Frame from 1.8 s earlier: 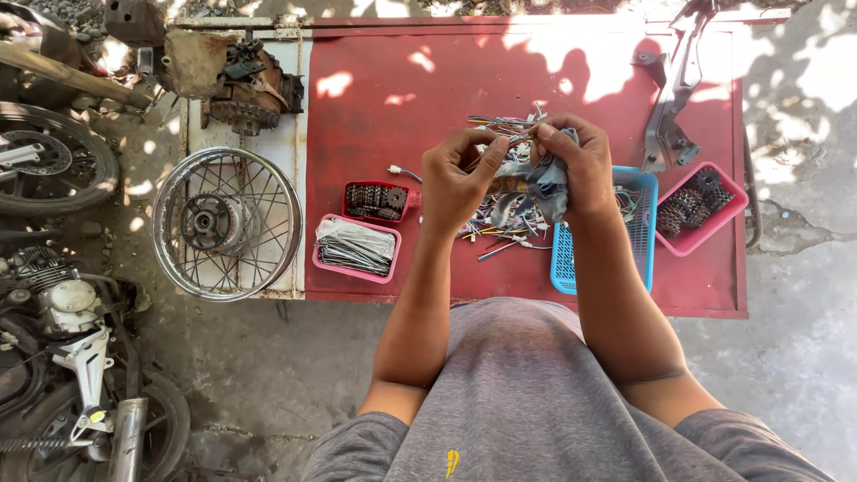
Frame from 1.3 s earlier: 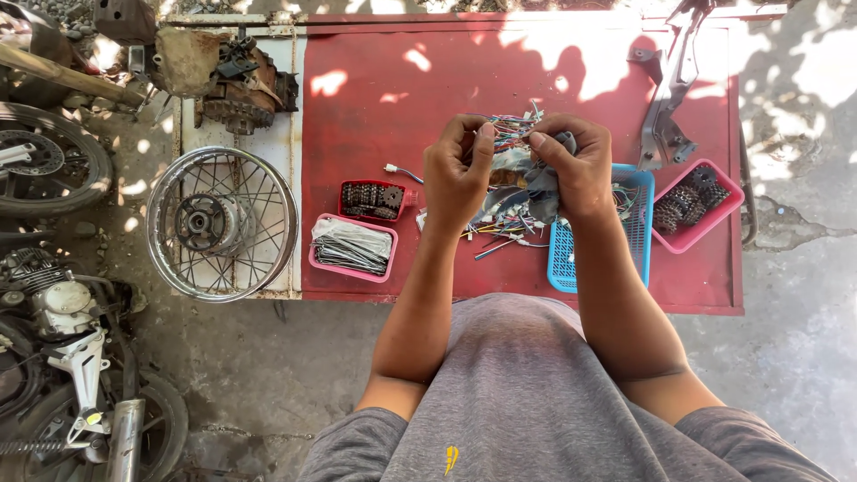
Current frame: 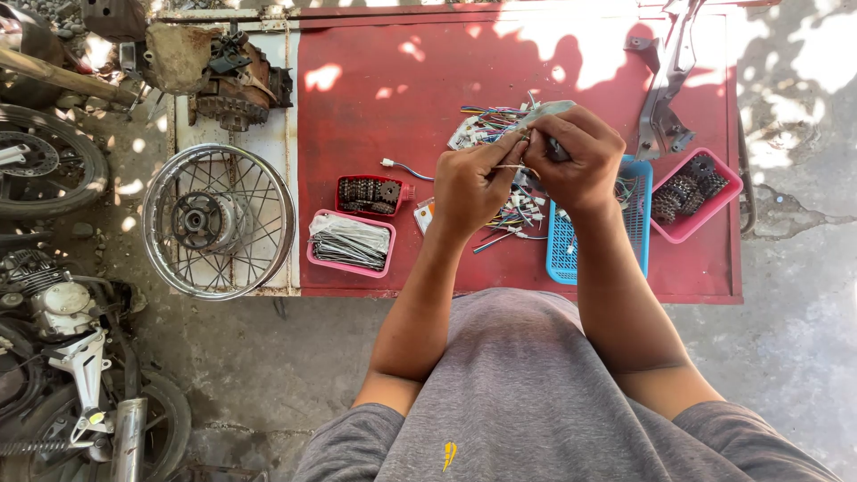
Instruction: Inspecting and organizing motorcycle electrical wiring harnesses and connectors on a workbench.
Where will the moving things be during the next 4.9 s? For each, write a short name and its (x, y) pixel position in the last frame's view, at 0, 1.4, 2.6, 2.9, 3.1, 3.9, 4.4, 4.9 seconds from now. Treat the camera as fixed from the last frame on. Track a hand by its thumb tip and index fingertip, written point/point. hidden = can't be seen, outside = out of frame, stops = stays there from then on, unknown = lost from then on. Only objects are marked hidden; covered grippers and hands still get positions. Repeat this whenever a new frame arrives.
blue-gray cloth rag: (546, 138) (553, 165) (576, 190) (588, 195) (588, 177) (507, 193) (517, 178) (513, 165)
wire harness with orange and yellow leads: (517, 145) (495, 161) (534, 170) (526, 171) (518, 172) (477, 130) (501, 140) (505, 131)
left hand: (523, 147)/(527, 135) (492, 149)/(498, 142) (547, 168)/(558, 174) (538, 164)/(550, 169) (525, 161)/(541, 169) (486, 132)/(497, 129) (518, 139)/(514, 131) (515, 142)/(514, 143)
right hand: (536, 126)/(532, 129) (541, 129)/(551, 123) (572, 159)/(573, 168) (624, 125)/(601, 132) (646, 122)/(619, 115) (520, 164)/(517, 159) (529, 144)/(516, 152) (535, 130)/(522, 136)

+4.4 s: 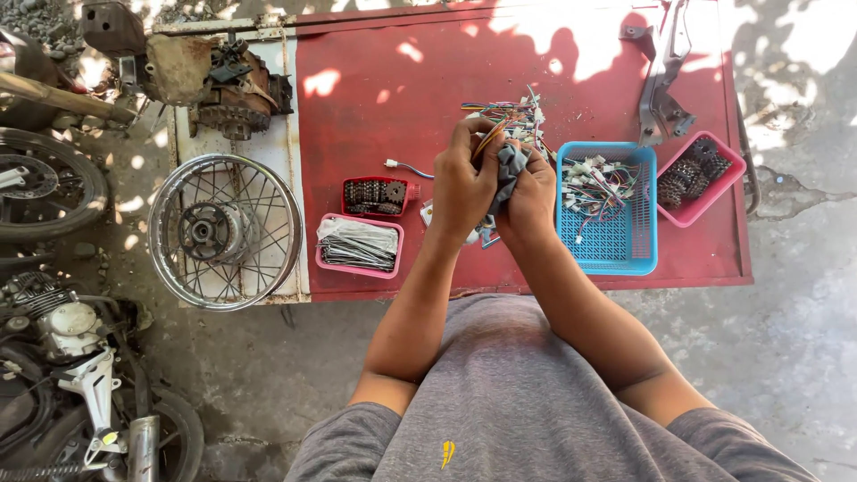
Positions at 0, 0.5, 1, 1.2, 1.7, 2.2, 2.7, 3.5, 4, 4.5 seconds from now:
blue-gray cloth rag: (506, 174) (501, 162) (544, 139) (590, 129) (532, 152) (537, 153) (521, 152) (506, 161) (520, 149) (528, 145)
wire harness with orange and yellow leads: (487, 138) (490, 128) (532, 146) (490, 163) (495, 136) (477, 112) (501, 120) (514, 102) (523, 110) (529, 112)
left hand: (504, 135)/(499, 127) (501, 139)/(501, 139) (538, 150)/(535, 156) (501, 161)/(505, 169) (505, 135)/(506, 144) (485, 127)/(504, 145) (467, 117)/(490, 128) (503, 123)/(503, 130) (489, 122)/(507, 119) (504, 135)/(515, 133)
right hand: (516, 140)/(503, 149) (520, 125)/(508, 132) (547, 116)/(534, 127) (679, 81)/(666, 90) (556, 118)/(548, 124) (566, 108)/(554, 116) (549, 110)/(536, 120) (497, 137)/(499, 149) (505, 135)/(511, 141) (510, 147)/(513, 150)

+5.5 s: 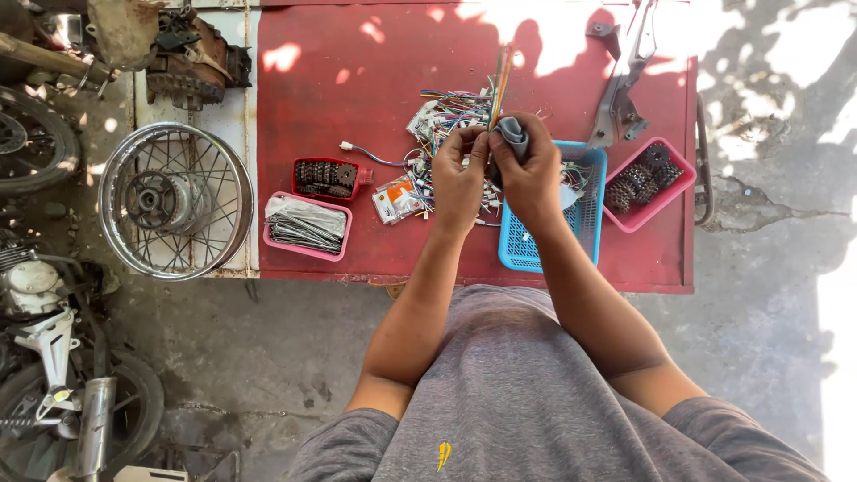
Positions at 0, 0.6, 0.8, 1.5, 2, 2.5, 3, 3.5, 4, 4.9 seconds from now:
blue-gray cloth rag: (509, 142) (467, 141) (451, 139) (483, 129) (527, 131) (571, 127) (495, 119) (476, 124) (497, 125) (484, 116)
wire harness with orange and yellow leads: (498, 99) (458, 92) (446, 89) (481, 95) (502, 107) (495, 91) (487, 76) (474, 77) (509, 82) (493, 64)
left hand: (484, 135)/(489, 132) (436, 126)/(446, 127) (432, 124)/(434, 126) (454, 112)/(459, 118) (478, 120)/(484, 125) (478, 117)/(479, 118) (474, 109)/(478, 114) (453, 97)/(461, 100) (484, 99)/(489, 103) (476, 102)/(478, 96)
right hand: (490, 138)/(498, 123) (460, 126)/(461, 133) (437, 127)/(439, 128) (498, 101)/(493, 111) (587, 81)/(567, 95) (620, 75)/(642, 47) (488, 108)/(516, 79) (467, 105)/(470, 109) (495, 100)/(494, 104) (479, 94)/(484, 84)

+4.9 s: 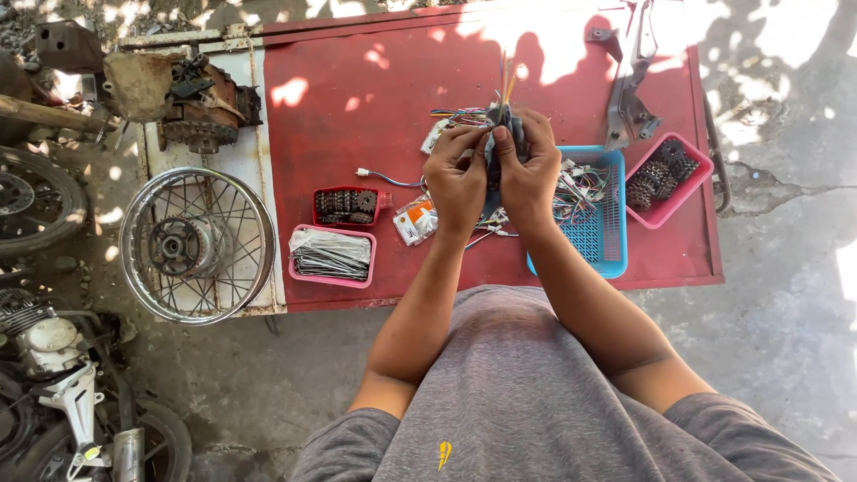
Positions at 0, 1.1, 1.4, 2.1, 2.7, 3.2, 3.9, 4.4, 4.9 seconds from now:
blue-gray cloth rag: (501, 147) (490, 164) (504, 157) (564, 137) (499, 181) (481, 177) (520, 178) (585, 150) (491, 205)
wire harness with orange and yellow leads: (505, 99) (503, 107) (521, 112) (492, 110) (509, 112) (494, 119) (499, 141) (455, 121) (510, 153)
left hand: (492, 136)/(494, 130) (489, 129)/(491, 125) (502, 136)/(505, 137) (478, 136)/(477, 131) (499, 141)/(500, 139) (481, 141)/(471, 136) (472, 155)/(464, 126) (434, 135)/(424, 119) (490, 148)/(482, 139)
right hand: (494, 128)/(497, 118) (490, 139)/(493, 119) (510, 130)/(500, 130) (612, 103)/(595, 87) (514, 134)/(518, 121) (477, 151)/(474, 128) (574, 110)/(562, 120) (647, 111)/(624, 126) (514, 147)/(505, 155)

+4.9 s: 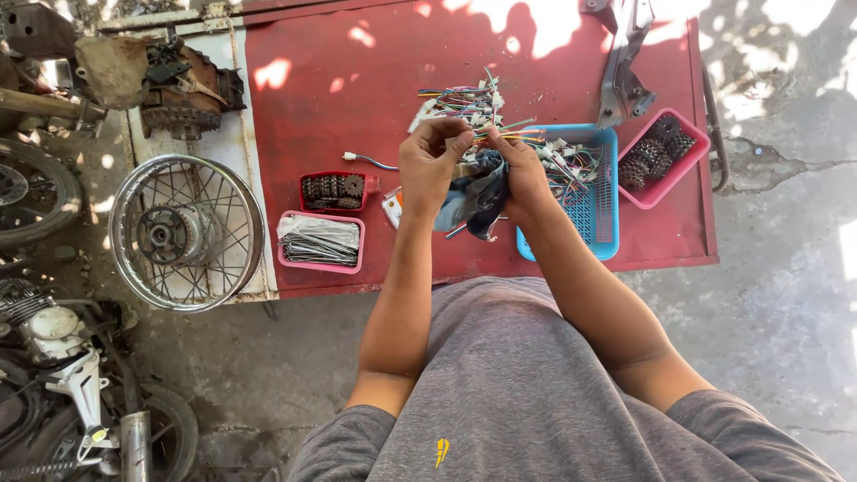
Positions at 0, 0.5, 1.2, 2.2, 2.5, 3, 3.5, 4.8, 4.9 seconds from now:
blue-gray cloth rag: (475, 194) (519, 202) (536, 224) (494, 205) (488, 202) (497, 171) (466, 144) (480, 169) (480, 169)
wire harness with orange and yellow leads: (498, 135) (529, 184) (567, 182) (567, 182) (567, 182) hidden hidden hidden hidden
wire harness with white connector: hidden hidden hidden hidden (474, 206) (462, 163) (450, 150) (461, 152) (461, 153)
left hand: (471, 135)/(462, 126) (506, 170)/(513, 173) (524, 210)/(528, 210) (490, 215)/(487, 215) (478, 207)/(475, 203) (468, 167)/(467, 167) (460, 152)/(467, 162) (463, 155)/(465, 148) (467, 159)/(467, 150)
right hand: (497, 132)/(488, 140) (538, 167)/(527, 175) (548, 192)/(545, 195) (485, 210)/(494, 206) (481, 205)/(484, 204) (513, 144)/(492, 140) (467, 153)/(466, 139) (477, 146)/(471, 134) (476, 146)/(470, 134)

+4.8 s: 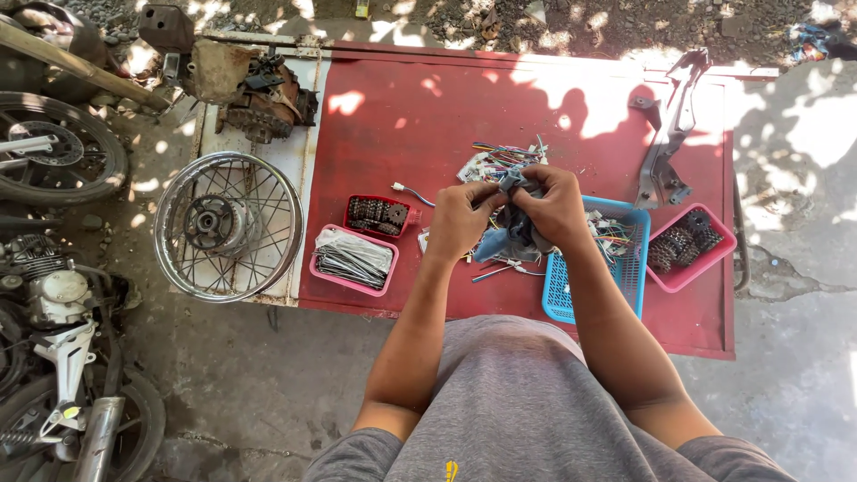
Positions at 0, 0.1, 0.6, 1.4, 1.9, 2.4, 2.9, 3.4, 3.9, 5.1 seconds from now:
blue-gray cloth rag: (513, 217) (512, 218) (505, 218) (478, 219) (493, 202) (493, 219) (513, 226) (517, 243) (510, 246) (503, 216)
wire harness with white connector: (498, 195) (497, 196) (486, 203) (458, 200) (461, 180) (481, 178) (494, 185) (509, 198) (484, 202) (515, 175)
left hand: (501, 199)/(504, 193) (503, 204)/(505, 195) (490, 208)/(499, 200) (458, 208)/(461, 212) (457, 184)/(459, 183) (479, 173)/(477, 183) (495, 187)/(495, 184) (522, 200)/(513, 194) (481, 183)/(468, 178) (491, 196)/(500, 184)
right hand: (514, 194)/(510, 181) (513, 194)/(510, 181) (505, 198)/(501, 177) (474, 211)/(471, 202) (521, 169)/(522, 146) (488, 194)/(494, 216) (512, 201)/(513, 214) (521, 221)/(517, 216) (505, 227)/(517, 239) (504, 193)/(503, 192)

